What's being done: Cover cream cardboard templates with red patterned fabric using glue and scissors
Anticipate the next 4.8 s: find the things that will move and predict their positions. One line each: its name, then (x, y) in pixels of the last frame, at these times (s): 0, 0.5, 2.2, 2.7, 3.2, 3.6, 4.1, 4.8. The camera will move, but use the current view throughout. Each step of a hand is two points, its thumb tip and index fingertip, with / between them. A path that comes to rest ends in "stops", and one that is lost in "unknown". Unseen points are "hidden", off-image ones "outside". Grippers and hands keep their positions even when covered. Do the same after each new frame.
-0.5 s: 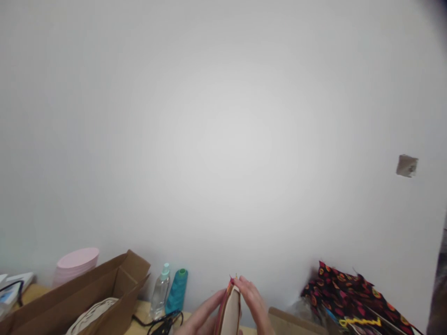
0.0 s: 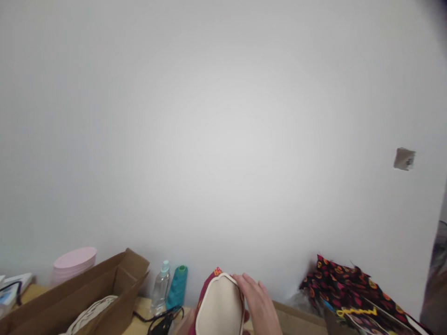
cream template with red patterned fabric: (219, 306) (218, 312) (224, 315) (264, 277) (235, 289) (223, 304) (222, 304) (213, 310)
thin cream scalloped outline frame: (220, 308) (220, 314) hidden hidden (238, 291) (223, 305) stops
cream lattice cutout panel: hidden hidden (225, 314) (264, 276) hidden hidden hidden hidden
right hand: (241, 312)/(233, 279) (239, 315)/(232, 276) (239, 321)/(230, 296) (283, 283)/(248, 277) (238, 313)/(251, 275) (228, 320)/(232, 283) (217, 334)/(233, 279) outside/(234, 278)

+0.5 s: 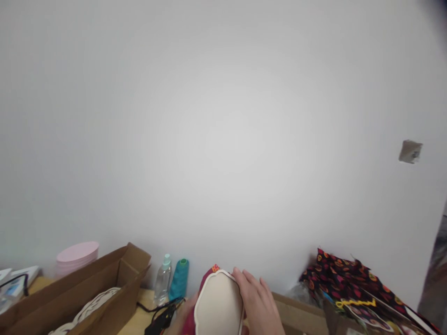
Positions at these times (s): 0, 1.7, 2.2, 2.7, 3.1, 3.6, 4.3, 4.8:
cream template with red patterned fabric: (218, 304) (224, 307) (264, 270) (234, 282) (222, 296) (222, 296) (213, 302) (149, 266)
thin cream scalloped outline frame: (219, 306) hidden hidden (237, 284) (223, 297) (223, 297) (220, 297) (230, 290)
cream lattice cutout panel: hidden (225, 306) (264, 269) hidden hidden hidden hidden hidden
right hand: (239, 307)/(231, 269) (238, 312)/(230, 288) (282, 276)/(248, 270) (238, 305)/(251, 269) (228, 311)/(232, 276) (217, 324)/(233, 273) (217, 327)/(233, 271) (229, 309)/(243, 266)

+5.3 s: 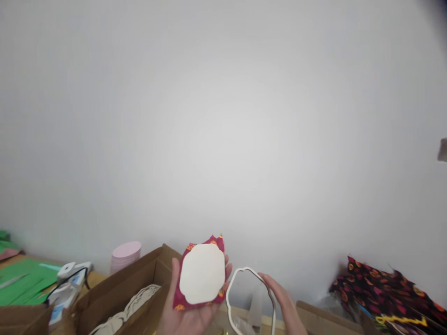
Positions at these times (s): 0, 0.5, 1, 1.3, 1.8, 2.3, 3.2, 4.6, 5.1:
cream template with red patterned fabric: (202, 273) (219, 295) (224, 298) (226, 299) (209, 323) (198, 334) (175, 320) (187, 295) (222, 265)
thin cream scalloped outline frame: (251, 303) (226, 296) (227, 299) (228, 301) (211, 325) (199, 334) (211, 317) (189, 296) (202, 283)
left hand: (176, 261)/(212, 251) (210, 261)/(233, 251) (216, 266)/(236, 256) (209, 268)/(229, 258) (189, 297)/(211, 280) (184, 309)/(208, 287) (153, 307)/(185, 290) (181, 263)/(202, 265) (176, 269)/(207, 254)
right hand: (253, 318)/(261, 276) (241, 297)/(234, 269) (244, 298)/(233, 272) (248, 300)/(233, 273) (222, 333)/(213, 289) outside/(202, 298) outside/(220, 289) (194, 326)/(191, 269) (228, 286)/(231, 248)

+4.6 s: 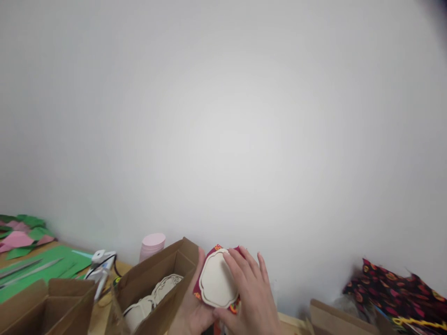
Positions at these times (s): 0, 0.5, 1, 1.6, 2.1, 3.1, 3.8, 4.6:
cream template with red patterned fabric: (219, 277) (247, 254) (240, 258) (232, 287) (233, 293) (269, 270) (251, 291) (247, 286)
thin cream scalloped outline frame: (219, 278) (231, 268) (242, 258) (233, 288) (235, 294) (272, 270) (252, 291) (257, 287)
cream lattice cutout panel: hidden (227, 278) (226, 281) hidden hidden (268, 270) hidden hidden
left hand: (210, 250)/(230, 252) (210, 253)/(234, 243) (218, 251)/(231, 251) (223, 256)/(236, 261) (226, 261)/(240, 267) (225, 259)/(252, 269) (237, 271)/(265, 287) (239, 273)/(258, 279)
right hand: (224, 305)/(222, 255) (257, 270)/(253, 240) (240, 281)/(254, 237) (239, 320)/(238, 257) (237, 333)/(234, 265) (276, 292)/(275, 254) (261, 316)/(253, 264) (254, 316)/(265, 262)

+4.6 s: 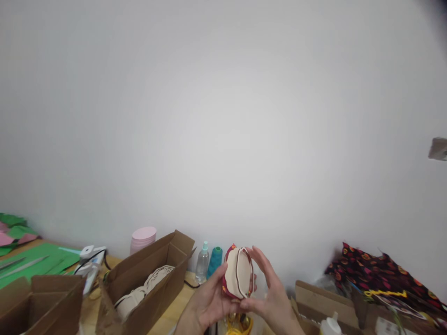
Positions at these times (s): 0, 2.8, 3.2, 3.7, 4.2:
cream template with red patterned fabric: (236, 273) hidden (232, 247) (241, 253) (255, 273)
thin cream scalloped outline frame: (244, 273) (268, 276) (283, 262) (289, 272) (264, 274)
right hand: (242, 299)/(252, 250) (268, 294)/(275, 267) (283, 276)/(289, 252) (288, 287)/(307, 247) (263, 305)/(280, 250)

